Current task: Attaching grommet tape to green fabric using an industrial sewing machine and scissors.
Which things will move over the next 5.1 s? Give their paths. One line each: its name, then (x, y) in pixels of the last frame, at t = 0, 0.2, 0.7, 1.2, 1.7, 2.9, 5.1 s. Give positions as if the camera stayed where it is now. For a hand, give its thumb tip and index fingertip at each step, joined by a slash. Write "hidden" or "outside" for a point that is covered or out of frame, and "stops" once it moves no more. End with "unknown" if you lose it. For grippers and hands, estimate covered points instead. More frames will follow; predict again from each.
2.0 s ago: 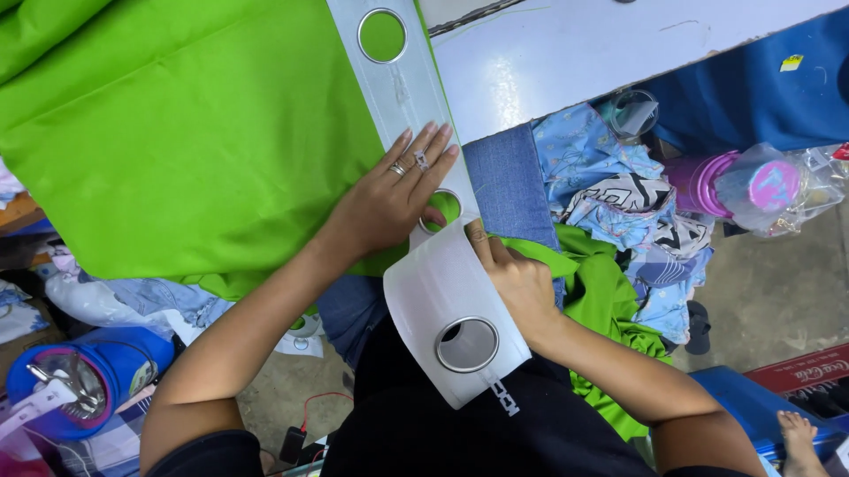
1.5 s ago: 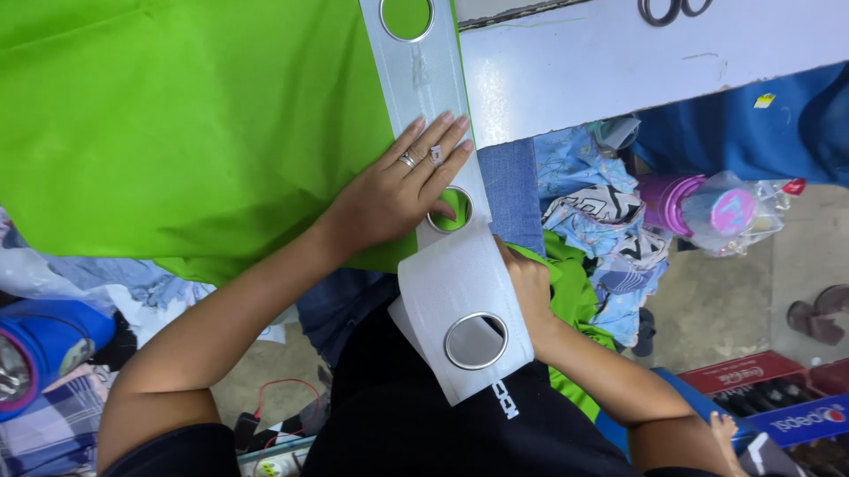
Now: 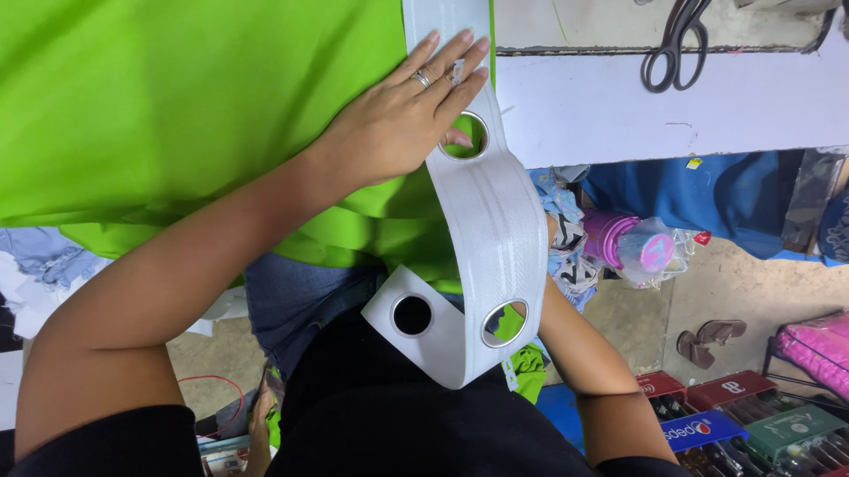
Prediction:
green fabric: (225, 106) (225, 101) (242, 87) (227, 118) (208, 83) (213, 115) (215, 142)
white grommet tape: (484, 192) (487, 179) (483, 174) (483, 174) (488, 204) (466, 201) (478, 139)
left hand: (475, 138)/(483, 69) (471, 113)/(483, 51) (249, 158)/(137, 108) unknown
right hand: (520, 277)/(518, 250) (523, 273)/(522, 247) (493, 248)/(490, 221) (477, 262)/(476, 228) (484, 283)/(487, 250) (484, 279)/(502, 282) (486, 260)/(485, 238)

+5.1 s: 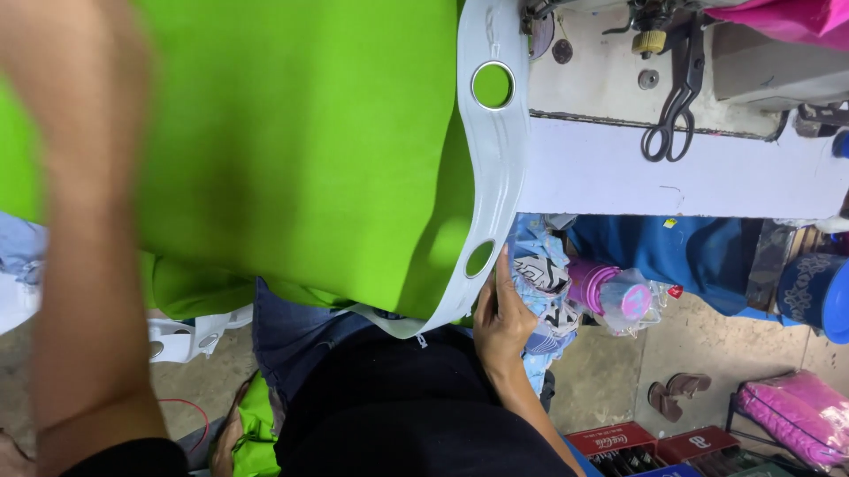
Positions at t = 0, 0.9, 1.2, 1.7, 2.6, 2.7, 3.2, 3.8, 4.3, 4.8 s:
green fabric: (279, 146) (307, 95) (309, 92) (301, 108) (292, 91) (289, 92) (295, 109) (378, 170) (341, 101) (316, 104)
white grommet tape: (496, 172) (477, 201) (480, 204) (483, 201) (500, 179) (498, 180) (493, 179) (493, 179) (483, 193) (488, 205)
left hand: (180, 63)/outside (475, 183)/(515, 170) (477, 186)/(514, 169) (476, 179)/(514, 164) (475, 105)/(521, 90) (477, 102)/(518, 84) (124, 156)/(43, 111) (371, 83)/(406, 27) (489, 176)/(535, 154) (484, 176)/(519, 161)
right hand: (496, 282)/(498, 261) (497, 310)/(492, 298) (496, 307)/(495, 300) (493, 305)/(498, 304) (510, 257)/(527, 266) (512, 255)/(530, 266) (524, 262)/(517, 250) (494, 276)/(510, 251) (506, 301)/(505, 249) (497, 311)/(494, 313)

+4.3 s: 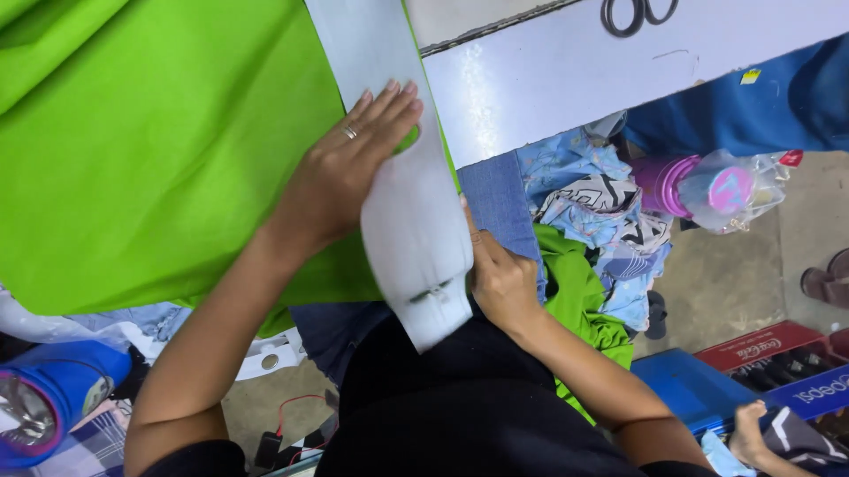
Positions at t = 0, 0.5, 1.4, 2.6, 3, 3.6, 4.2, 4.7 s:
green fabric: (172, 152) (176, 160) (180, 173) (118, 120) stops
white grommet tape: (405, 166) (417, 176) (424, 157) (402, 114) stops
black metal scissors: (637, 12) (637, 12) (637, 12) (637, 12) (637, 12) (637, 12) (637, 12) outside
left hand: (395, 147)/(421, 107) (392, 149)/(424, 116) (366, 105)/(403, 54) unknown
right hand: (497, 261)/(464, 211) (498, 271)/(489, 277) (502, 217)/(471, 179) (462, 125)/(433, 104) (467, 114)/(446, 94) outside (480, 58)/(464, 67) (649, 7)/outside

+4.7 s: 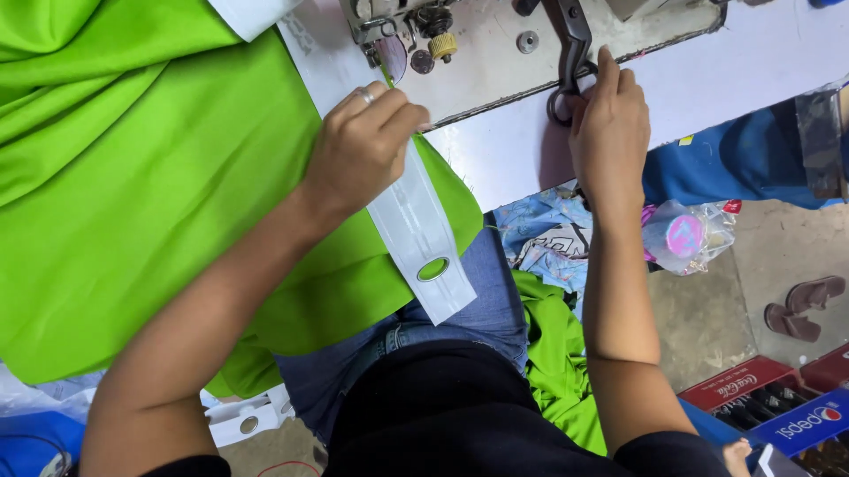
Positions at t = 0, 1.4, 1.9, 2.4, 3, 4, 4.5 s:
black metal scissors: (573, 56) (470, 178) (517, 79) (515, 89) stops
left hand: (404, 112)/(425, 119) (322, 104)/(341, 107) (337, 69)/(341, 67) (345, 64)/(345, 58) (339, 59)/(342, 62) (339, 54)/(340, 58) (340, 52)/(338, 55)
right hand: (591, 101)/(607, 49) (467, 223)/(494, 238) (539, 113)/(530, 90) (424, 93)/(423, 88) (402, 88)/(404, 89) (373, 58)/(369, 56) (373, 55)/(375, 57)

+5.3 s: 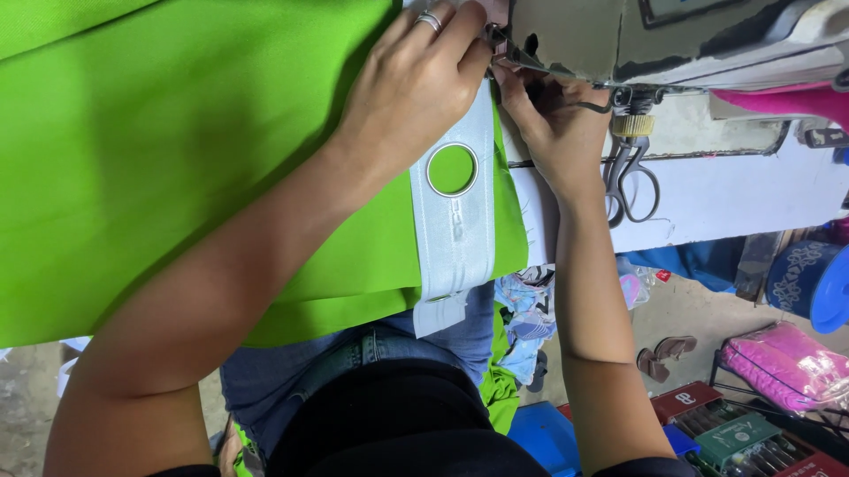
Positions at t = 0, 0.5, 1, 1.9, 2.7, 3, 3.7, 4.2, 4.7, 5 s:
green fabric: (212, 152) (212, 152) (212, 152) (132, 149) (132, 174) (132, 174) (132, 174) (132, 174) (160, 148) (131, 132)
white grommet tape: (454, 199) (454, 199) (454, 199) (457, 210) (455, 221) (456, 213) (454, 208) (457, 210) (459, 213) (452, 200)
left hand: (463, 47)/(469, 50) (466, 48)/(475, 48) (488, 78)/(498, 77) (455, 106)/(468, 105) (452, 123)/(462, 118) (452, 116)/(465, 117) (449, 102)/(437, 101) (444, 97)/(442, 100) (489, 154)/(483, 151) (450, 117)/(445, 100)
right hand: (503, 69)/(501, 67) (498, 74)/(517, 111) (520, 133)/(514, 135) (512, 187)/(518, 149) (473, 117)/(449, 57) (495, 111)/(437, 53) (452, 79)/(453, 67) (458, 79)/(453, 65) (509, 188)/(515, 180) (524, 218)/(512, 172)

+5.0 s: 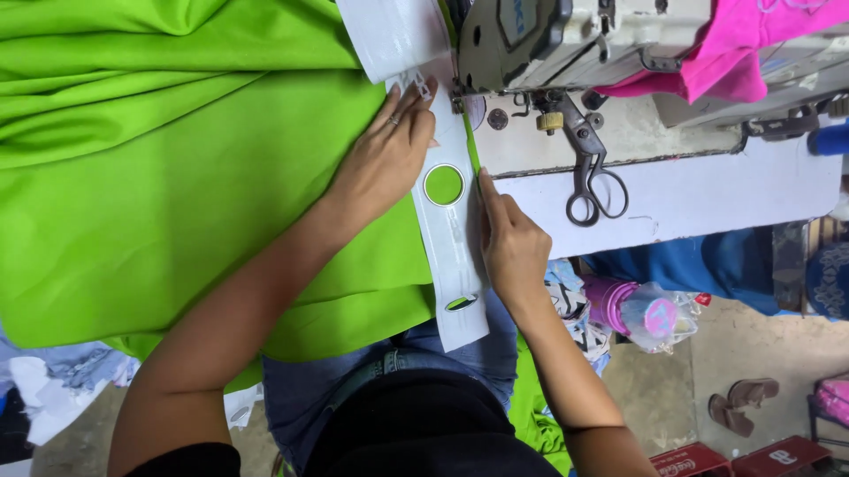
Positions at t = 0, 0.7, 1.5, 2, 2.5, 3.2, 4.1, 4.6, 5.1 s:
green fabric: (212, 179) (200, 172) (214, 169) (215, 163) (224, 172) (228, 173) (215, 181) (213, 157) (201, 156)
white grommet tape: (446, 205) (443, 205) (444, 205) (446, 201) (446, 202) (448, 199) (458, 218) (482, 273) (473, 264)
left hand: (432, 138)/(426, 126) (433, 143)/(430, 129) (457, 167)/(441, 159) (452, 155)/(440, 156) (460, 167)/(460, 140) (455, 163)/(463, 135) (446, 257)/(508, 232) (476, 231)/(504, 212) (466, 233)/(500, 219)
right hand: (507, 214)/(486, 173) (502, 269)/(487, 225) (494, 268)/(486, 242) (710, 166)/(708, 174) unknown

